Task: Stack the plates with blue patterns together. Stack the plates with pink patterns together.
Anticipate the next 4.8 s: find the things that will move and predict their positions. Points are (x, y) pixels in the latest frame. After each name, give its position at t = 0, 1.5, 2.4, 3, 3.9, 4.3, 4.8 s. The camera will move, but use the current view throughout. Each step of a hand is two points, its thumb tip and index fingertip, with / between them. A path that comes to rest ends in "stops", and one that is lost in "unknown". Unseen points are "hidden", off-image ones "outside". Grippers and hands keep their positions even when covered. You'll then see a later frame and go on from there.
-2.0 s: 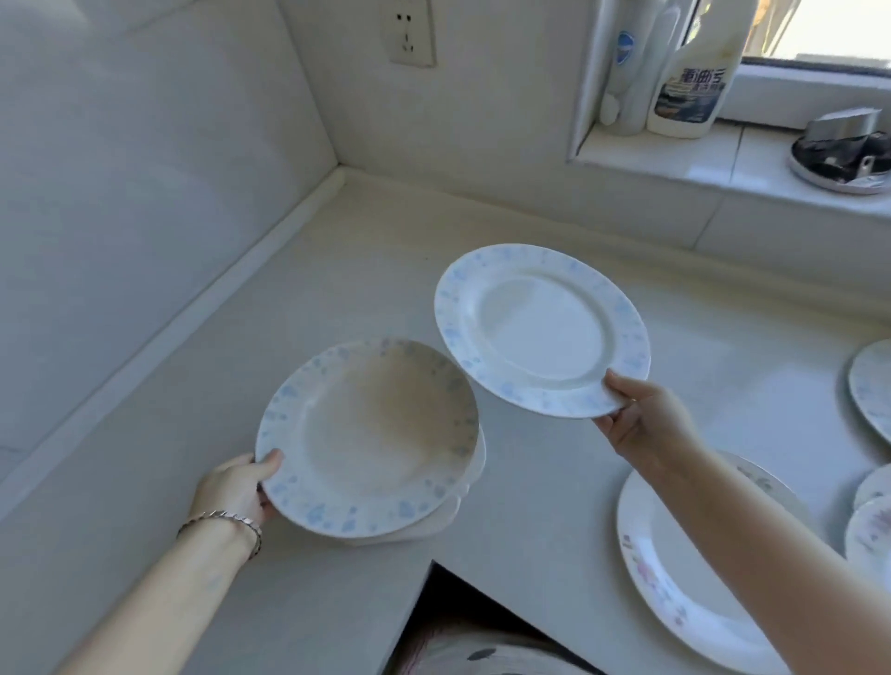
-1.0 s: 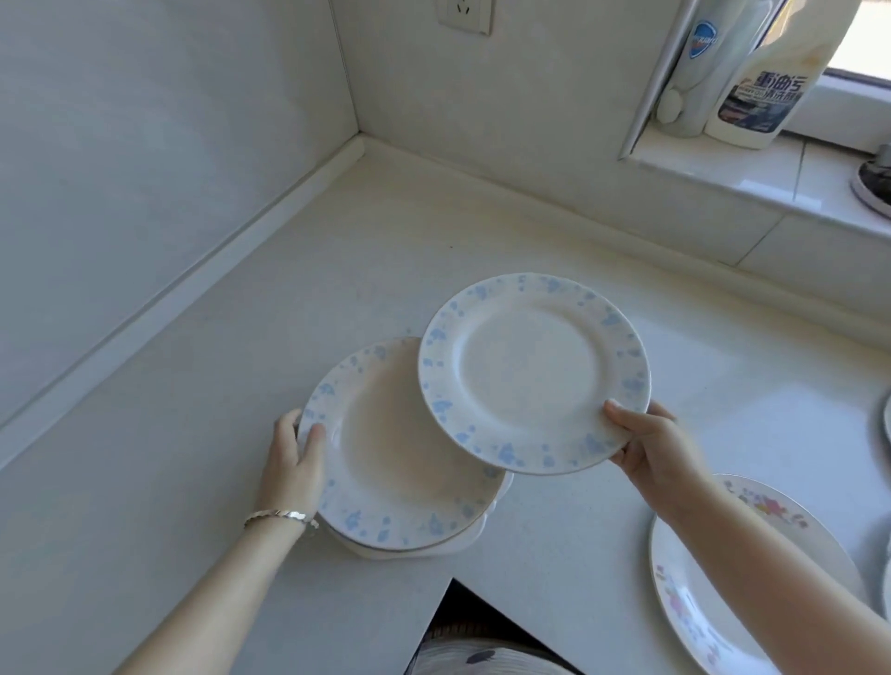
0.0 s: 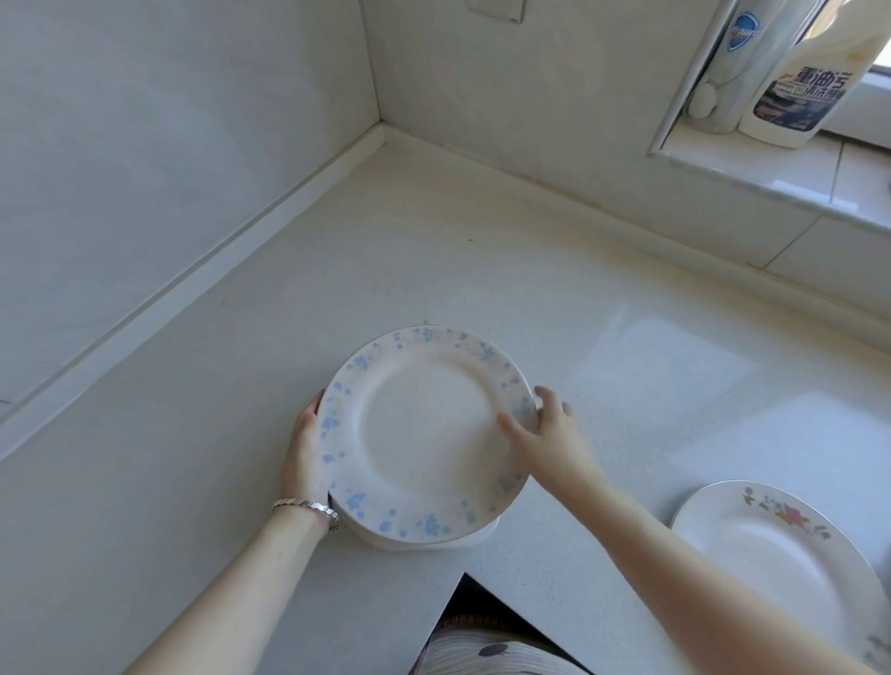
white plate with blue pattern: (426, 431) (446, 420) (446, 420) hidden hidden hidden hidden
white plate with pink flowers: (780, 587) (774, 602) (777, 562) (550, 434) (414, 432) stops
white plate with pink flowers: outside outside outside (757, 405) (593, 403) (596, 410) (481, 417)
left hand: (334, 404)/(363, 389) (705, 534)/(665, 520) (689, 458)/(682, 486) (438, 376)/(440, 409) (315, 396)/(295, 446) (349, 418)/(325, 403) (327, 424)/(312, 396)
right hand: (501, 409)/(524, 391) outside outside (867, 485)/(842, 453) (677, 435)/(675, 419) (678, 423)/(669, 410) (560, 414)/(558, 401)

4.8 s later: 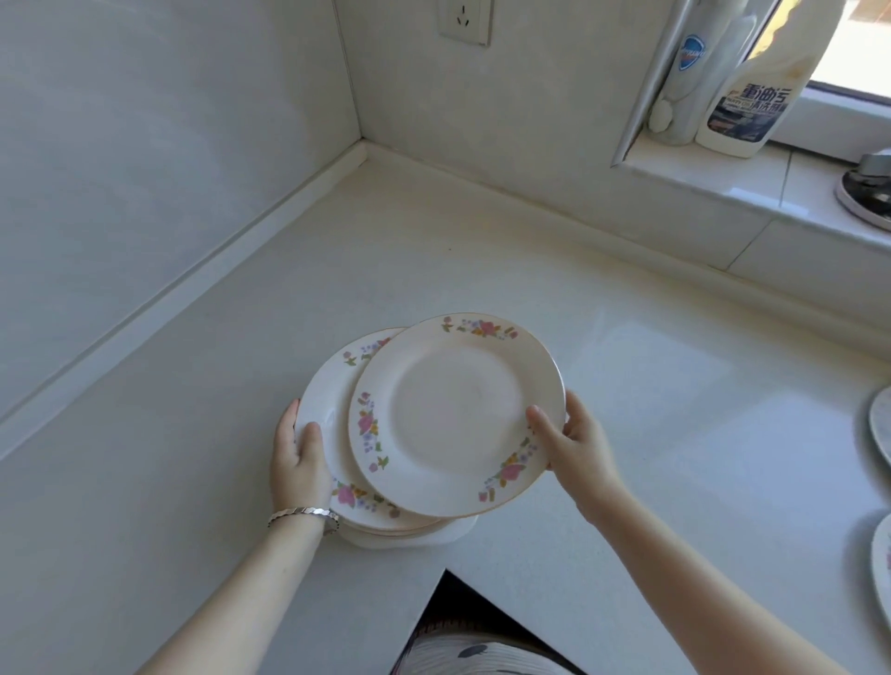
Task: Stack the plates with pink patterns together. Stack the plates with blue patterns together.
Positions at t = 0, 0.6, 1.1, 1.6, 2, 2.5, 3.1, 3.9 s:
white plate with pink flowers: (457, 413) (404, 427) (403, 428) (406, 413) hidden hidden hidden hidden
white plate with blue pattern: (883, 425) (883, 425) (883, 425) (883, 425) (883, 425) outside (876, 435) (791, 457)
white plate with pink flowers: (884, 568) (884, 568) (884, 568) (884, 568) (884, 568) (884, 568) outside outside
left hand: (308, 424)/(294, 399) (293, 413)/(297, 396) (299, 412)/(295, 394) (644, 428)/(650, 440) (878, 528)/outside outside/(889, 463) (881, 471)/outside (751, 482)/(784, 479)
right hand: (529, 407)/(528, 395) (478, 383)/(503, 370) (474, 342)/(457, 336) (705, 443)/(689, 444) outside outside outside outside

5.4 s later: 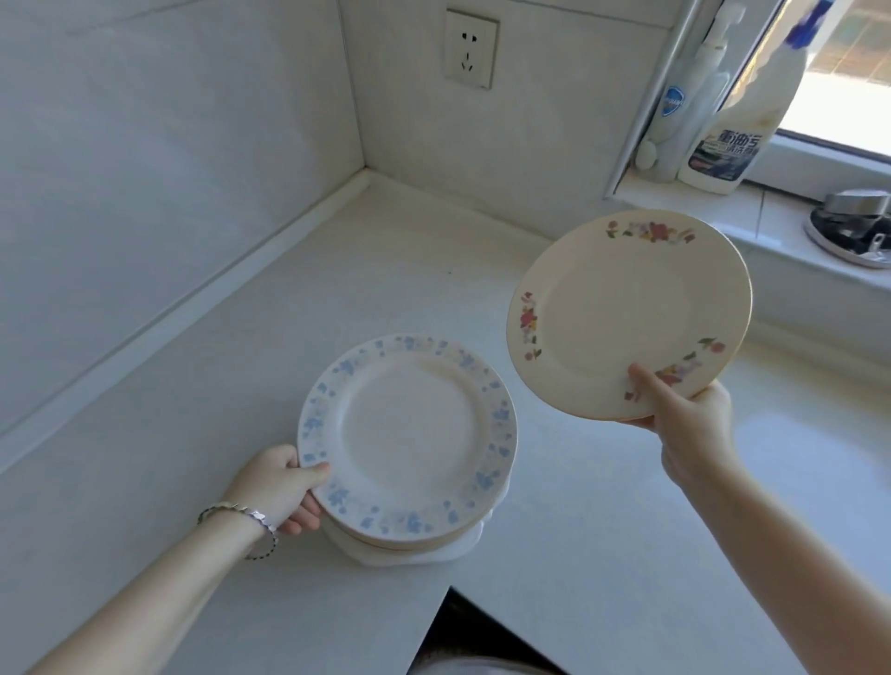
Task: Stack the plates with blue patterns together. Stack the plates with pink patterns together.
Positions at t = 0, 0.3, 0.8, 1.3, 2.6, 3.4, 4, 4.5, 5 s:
white plate with pink flowers: (629, 315) (577, 332) (481, 418) (420, 444) stops
white plate with pink flowers: outside outside outside outside outside outside outside outside (787, 440)
left hand: (325, 465)/(310, 483) (335, 461)/(310, 475) (306, 428)/(308, 397) (309, 407)/(305, 391) (640, 426)/(638, 439) outside outside outside (747, 423)/(738, 426)
right hand: (629, 367)/(638, 353) (594, 370)/(593, 365) (516, 445)/(520, 439) (474, 444)/(513, 424) (672, 458)/(658, 451) outside outside outside outside

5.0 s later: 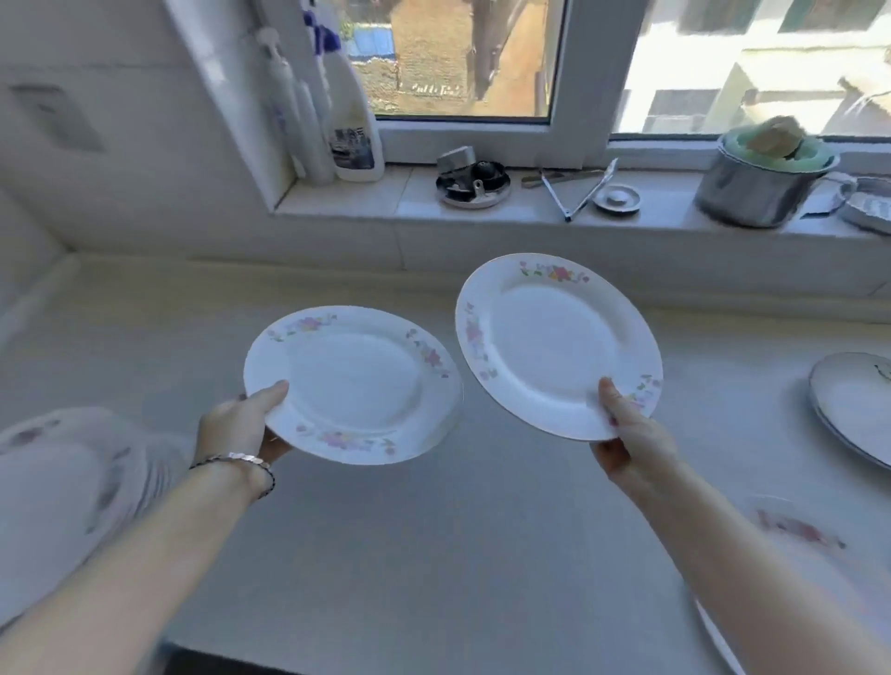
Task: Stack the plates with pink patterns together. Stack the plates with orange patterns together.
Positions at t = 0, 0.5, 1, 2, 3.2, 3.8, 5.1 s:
white plate with pink flowers: (352, 384) (22, 473) (18, 528) (26, 522) hidden hidden hidden
white plate with pink flowers: (558, 345) (154, 363) (80, 372) (55, 438) outside outside outside
left hand: (288, 387)/(289, 391) outside outside outside outside (81, 442)/(89, 448) (701, 514)/(717, 529)
right hand: (595, 378)/(595, 378) (247, 378)/(247, 376) (187, 380)/(190, 381) (166, 422)/(172, 424) (89, 424)/(104, 400) (185, 430)/(164, 439) outside

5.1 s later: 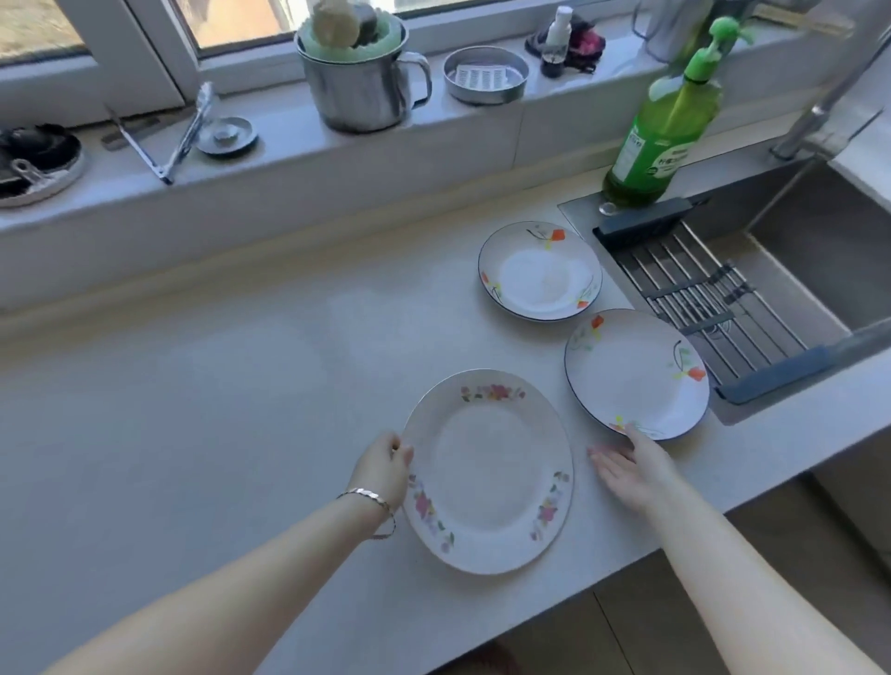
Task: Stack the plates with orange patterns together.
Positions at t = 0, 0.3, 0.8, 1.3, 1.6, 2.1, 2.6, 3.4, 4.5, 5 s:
white plate with pink flowers: (487, 470) (444, 452) (182, 540) hidden hidden hidden hidden hidden hidden hidden
dark-rimmed plate with orange flowers: (636, 373) (637, 374) (410, 355) outside outside outside outside outside outside outside
left hand: (399, 448)/(403, 461) (352, 434)/(354, 452) (94, 513)/(112, 525) outside unknown
right hand: (616, 423)/(603, 440) (613, 420)/(615, 415) (423, 416)/(420, 404) outside outside outside outside outside outside (363, 405)/(366, 410)

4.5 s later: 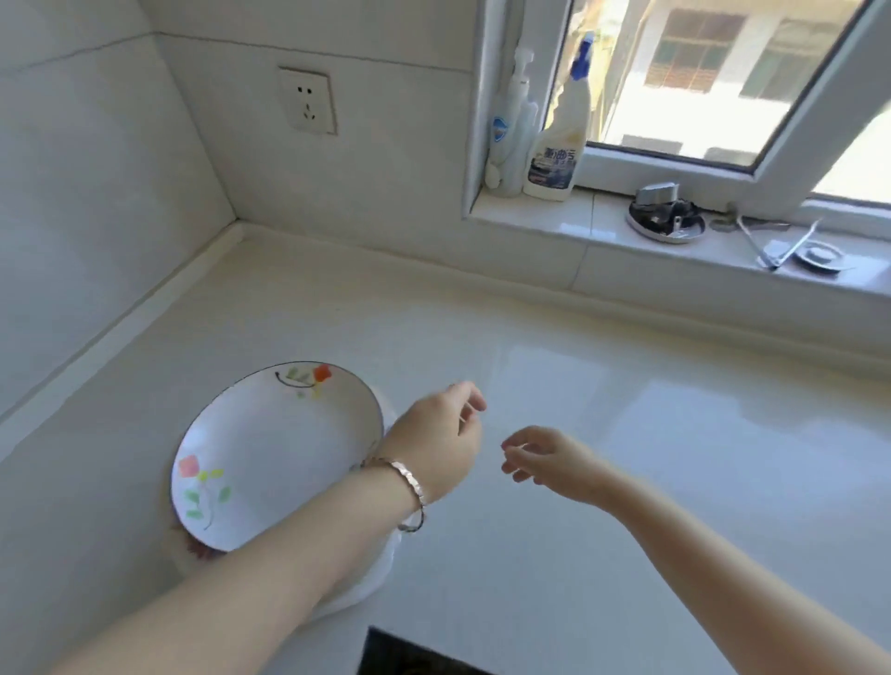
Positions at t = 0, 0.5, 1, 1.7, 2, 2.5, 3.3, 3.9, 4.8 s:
dark-rimmed plate with orange flowers: outside outside outside outside (821, 389) (400, 349) (298, 450) stops
left hand: (469, 412)/(482, 410) (812, 446)/(819, 460) outside (798, 424)/(804, 437) (651, 378)/(649, 388) (267, 320)/(286, 378) (183, 442)/(163, 492) (172, 473)/(233, 511) (179, 529)/(237, 542)
right hand: (505, 451)/(501, 454) outside outside outside (888, 426)/(883, 420) (476, 353)/(461, 348) (374, 415)/(360, 372) (395, 409)/(397, 440) (401, 444)/(394, 462)

